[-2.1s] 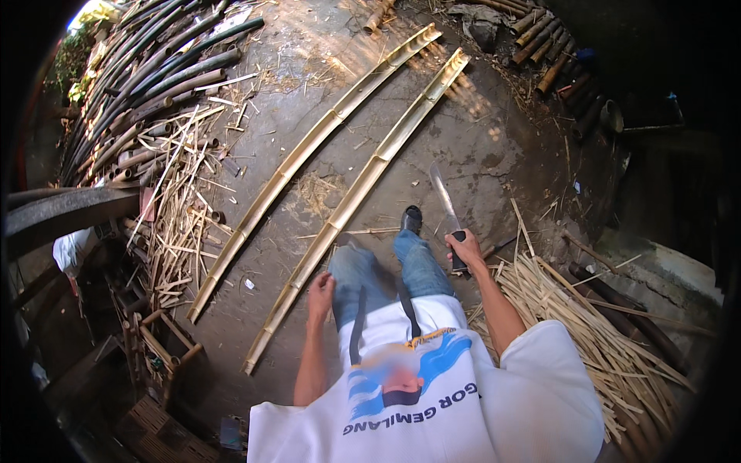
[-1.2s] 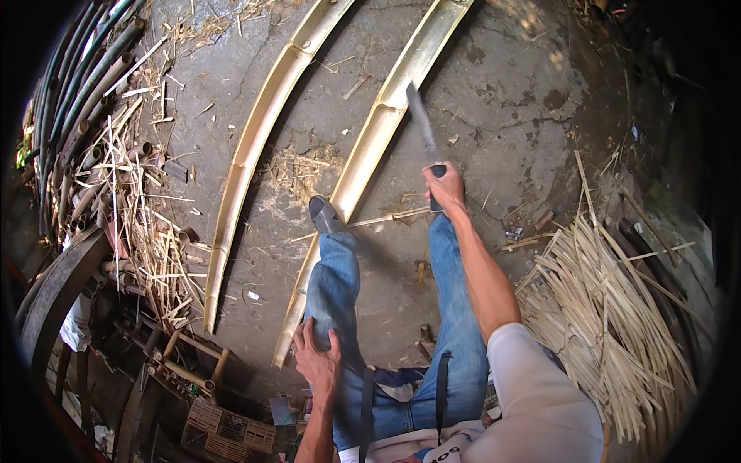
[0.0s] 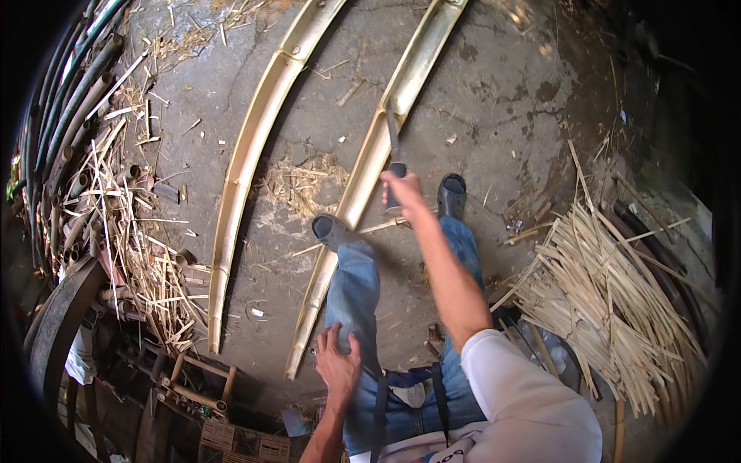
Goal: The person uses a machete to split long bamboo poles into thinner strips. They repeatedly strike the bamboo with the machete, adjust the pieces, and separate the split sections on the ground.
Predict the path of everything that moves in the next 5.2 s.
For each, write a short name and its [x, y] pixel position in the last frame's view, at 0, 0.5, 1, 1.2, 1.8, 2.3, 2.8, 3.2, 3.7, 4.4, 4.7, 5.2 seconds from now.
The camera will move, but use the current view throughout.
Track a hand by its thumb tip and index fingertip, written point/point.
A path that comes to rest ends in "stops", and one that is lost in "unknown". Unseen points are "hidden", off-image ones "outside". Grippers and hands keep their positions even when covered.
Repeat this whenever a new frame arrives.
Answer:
machete with black handle: [395, 150] [396, 154] [461, 140] [426, 175] [457, 193] [380, 288] [361, 264] [433, 243] [396, 265] [392, 277] [337, 260] [440, 265]
left hand: [351, 336]/[337, 324] [348, 338]/[334, 325] [340, 335]/[329, 322] [344, 337]/[333, 324] [368, 354]/[350, 346] [323, 368]/[307, 361] [312, 381]/[304, 375] [313, 384]/[305, 377] [323, 380]/[315, 373] unknown
right hand: [385, 173]/[391, 174] [383, 191]/[399, 184] [463, 139]/[479, 137] [416, 187]/[434, 180] [441, 228]/[446, 225] [382, 304]/[392, 300] [363, 282]/[370, 281] [384, 272]/[389, 271] [366, 293]/[376, 288] [341, 291]/[352, 288] [331, 281]/[334, 284] [396, 279]/[404, 280]

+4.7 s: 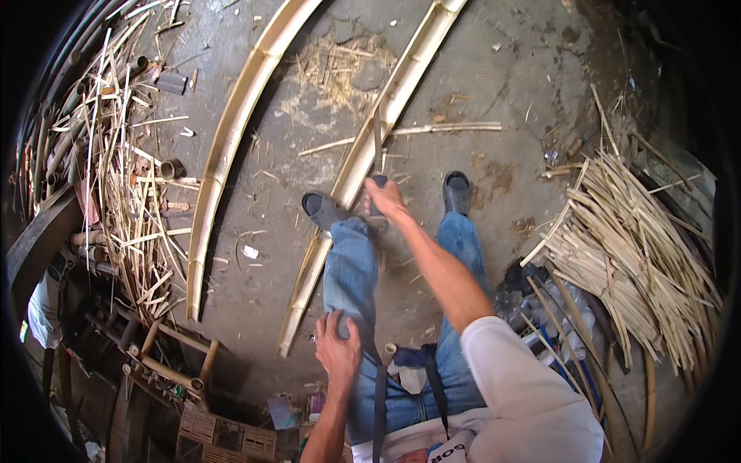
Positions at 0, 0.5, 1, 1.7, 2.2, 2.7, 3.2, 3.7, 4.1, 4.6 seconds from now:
machete with black handle: [377, 150] [521, 126] [451, 136] [382, 212] [415, 285] [357, 279] [343, 280] [319, 280] [367, 282] [337, 297]
left hand: [349, 321]/[339, 313] [333, 327]/[323, 319] [340, 325]/[331, 318] [335, 323]/[326, 314] [343, 356]/[327, 342] [312, 375]/[300, 369] [296, 381]/[291, 377] [301, 376]/[296, 371] [299, 376]/[295, 371] [295, 376]/[291, 372]
right hand: [367, 179]/[369, 186] [469, 146]/[474, 154] [423, 170]/[433, 169] [379, 256]/[381, 261] [408, 315]/[417, 311] [369, 305]/[377, 300] [344, 298]/[353, 298] [306, 302]/[311, 299] [333, 295]/[342, 291] [326, 303]/[334, 302]

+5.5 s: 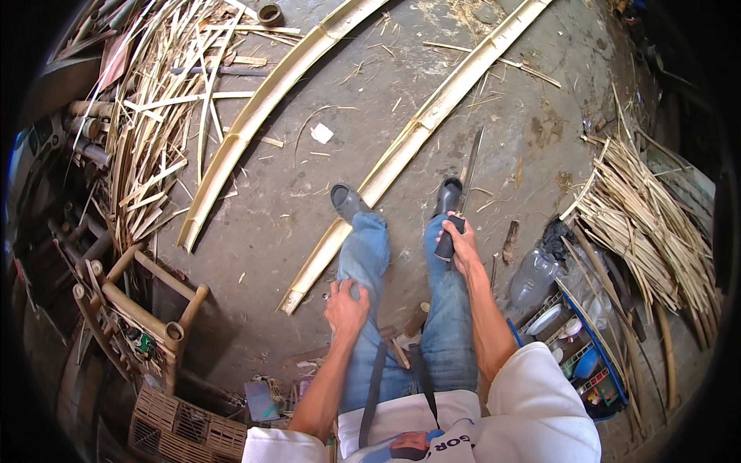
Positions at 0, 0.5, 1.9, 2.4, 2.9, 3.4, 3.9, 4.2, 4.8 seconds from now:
machete with black handle: [465, 185] [424, 243] [418, 236] [379, 251] [355, 265] [345, 249] [343, 257] [360, 259] [357, 314]
left hand: [361, 288]/[352, 284] [375, 309]/[364, 301] [300, 356]/[296, 352] [308, 355]/[304, 351] [303, 360]/[298, 356] [314, 356]/[310, 352] stops
right hand: [446, 217]/[448, 218] [422, 263]/[419, 267] [383, 257]/[386, 260] [364, 276]/[368, 278] [355, 284]/[362, 286] [337, 270]/[343, 270] [335, 268]/[347, 267] [357, 276]/[368, 276] [351, 327]/[351, 330]

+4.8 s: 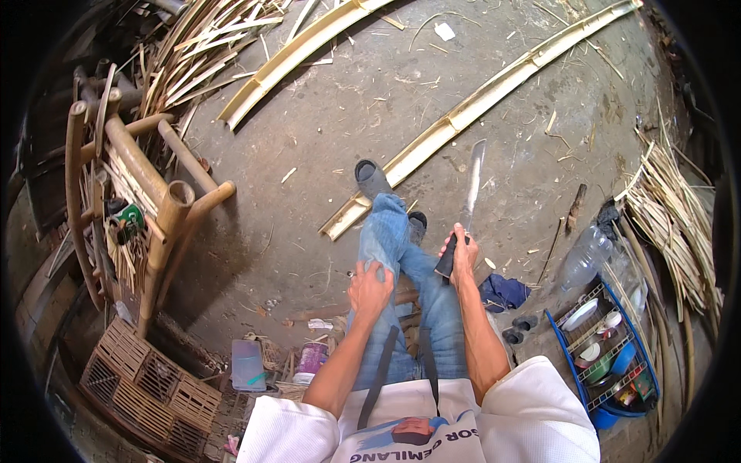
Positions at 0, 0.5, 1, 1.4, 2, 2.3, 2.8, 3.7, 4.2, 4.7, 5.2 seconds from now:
machete with black handle: [469, 206] [439, 238] [422, 203] [381, 235] [372, 238] [444, 234] [413, 227] [380, 237] [328, 259] [241, 329] [225, 376]
left hand: [386, 273]/[379, 266] [351, 311]/[341, 300] [321, 316]/[317, 311] [312, 313]/[309, 308] [314, 313]/[310, 309] [320, 311]/[317, 307] [317, 312]/[315, 308] [318, 313]/[316, 309] [318, 305]/[319, 302] [224, 323]/[245, 327] [202, 389]/[206, 372]
right hand: [457, 223]/[452, 233] [430, 260]/[432, 262] [398, 232]/[401, 234] [377, 250]/[381, 253] [367, 251]/[369, 254] [404, 236]/[409, 238] [378, 233]/[380, 236] [366, 252]/[369, 256] [349, 296]/[359, 290] [303, 345]/[298, 334] [291, 375]/[285, 367]

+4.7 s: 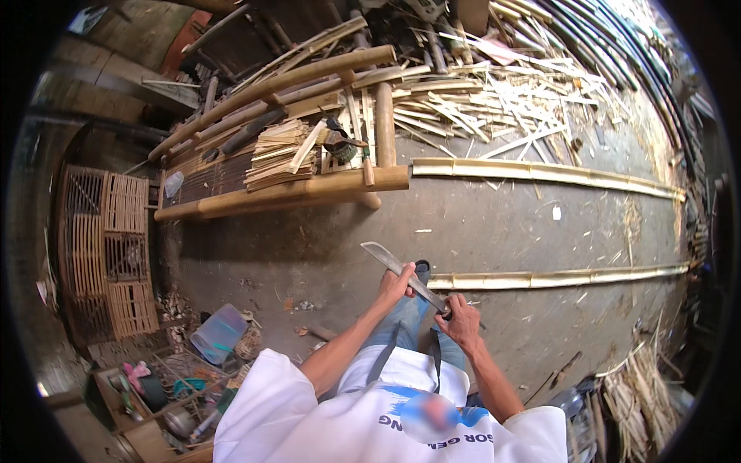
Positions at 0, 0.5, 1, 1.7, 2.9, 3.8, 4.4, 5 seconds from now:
machete with black handle: [408, 278] [402, 289] [378, 320] [256, 320] [180, 244] [198, 245] [216, 282] [272, 364]
left hand: [411, 263]/[414, 278] [398, 279]/[404, 272] [369, 314]/[375, 303] [235, 319]/[240, 302] [161, 237]/[177, 237] [178, 245]/[191, 239] [286, 360]/[291, 354] outside
right hand: [440, 315]/[449, 304] [443, 320]/[451, 309] [433, 336]/[439, 325] [321, 312]/[316, 301] [214, 235]/[231, 280] [228, 234]/[247, 264] [218, 274]/[243, 274] [257, 352]/[269, 332]

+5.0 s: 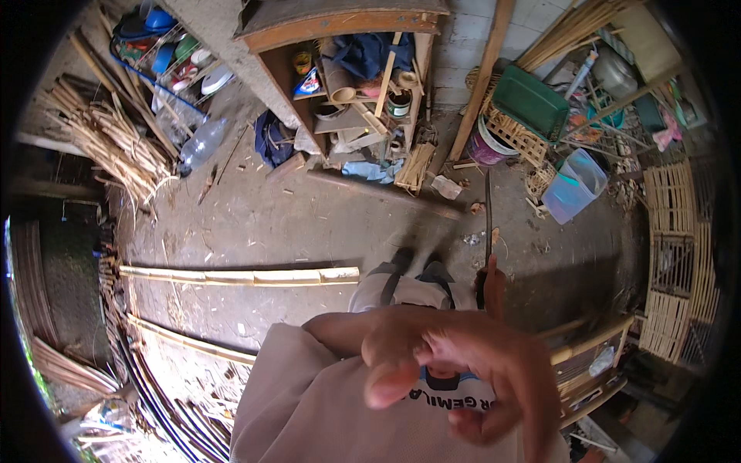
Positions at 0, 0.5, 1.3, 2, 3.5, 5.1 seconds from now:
machete with black handle: [487, 237] [504, 233] [432, 154] [447, 160] [341, 284] [181, 243]
right hand: [502, 260]/[486, 281] [513, 243]/[509, 267] [461, 195]/[467, 194] [449, 194]/[460, 200] [403, 175]/[406, 175] [242, 154]/[246, 155]

